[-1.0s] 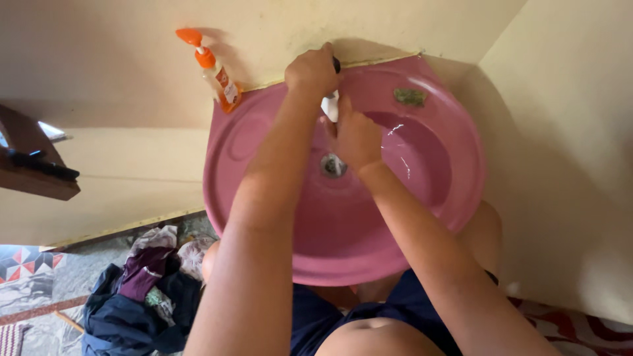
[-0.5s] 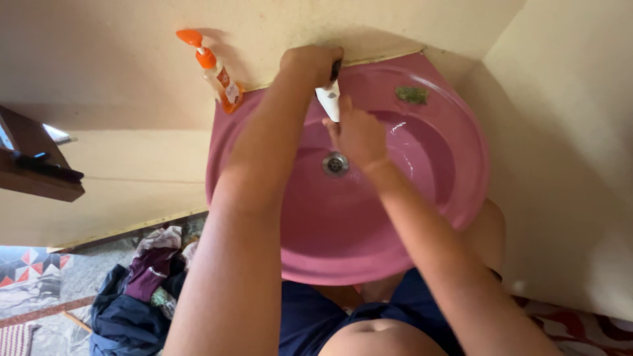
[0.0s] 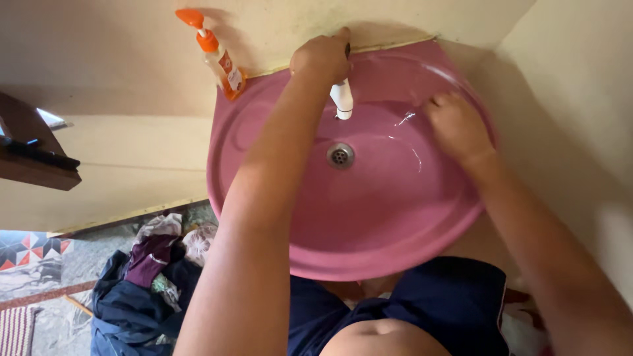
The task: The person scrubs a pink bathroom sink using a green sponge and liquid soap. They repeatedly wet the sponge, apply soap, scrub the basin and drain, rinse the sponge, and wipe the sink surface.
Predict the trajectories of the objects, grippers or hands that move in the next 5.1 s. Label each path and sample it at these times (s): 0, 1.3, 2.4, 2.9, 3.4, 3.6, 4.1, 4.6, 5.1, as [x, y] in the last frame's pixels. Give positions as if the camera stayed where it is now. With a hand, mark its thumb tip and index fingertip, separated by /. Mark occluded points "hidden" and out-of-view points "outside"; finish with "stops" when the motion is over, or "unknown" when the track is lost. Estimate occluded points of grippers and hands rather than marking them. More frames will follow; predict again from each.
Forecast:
green sponge: hidden [397, 222] [337, 243] [338, 243] [478, 149] [462, 126] [460, 140] [335, 240] hidden
right hand: [429, 122]/[420, 119] [391, 225]/[391, 222] [340, 256]/[334, 247] [341, 256]/[335, 247] [465, 182]/[464, 166] [458, 160]/[459, 120] [465, 154]/[454, 147] [340, 252]/[332, 245] [361, 241]/[367, 240]

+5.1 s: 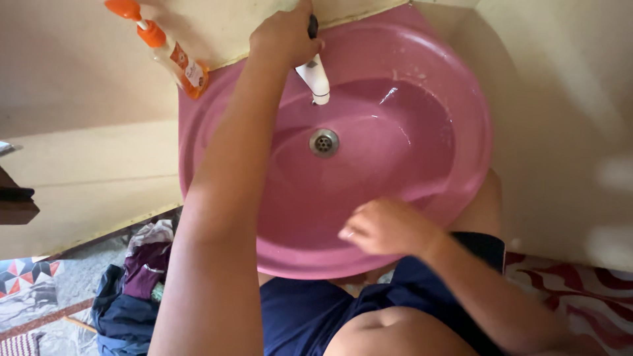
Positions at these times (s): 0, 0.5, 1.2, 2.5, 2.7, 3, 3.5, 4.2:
green sponge: hidden hidden hidden hidden [310, 233] [350, 202] [410, 155] [342, 226]
left hand: [318, 49]/[305, 18] [321, 51]/[308, 19] [319, 49]/[306, 17] [320, 45]/[304, 12] [323, 46]/[307, 13] [326, 45]/[311, 14] [323, 41]/[309, 27] [321, 31]/[312, 32]
right hand: [345, 236]/[352, 233] [367, 220]/[384, 221] [324, 229]/[350, 227] [324, 229]/[337, 222] [311, 242]/[318, 236] [345, 214]/[358, 211] [368, 187]/[372, 183] [358, 234]/[348, 225]

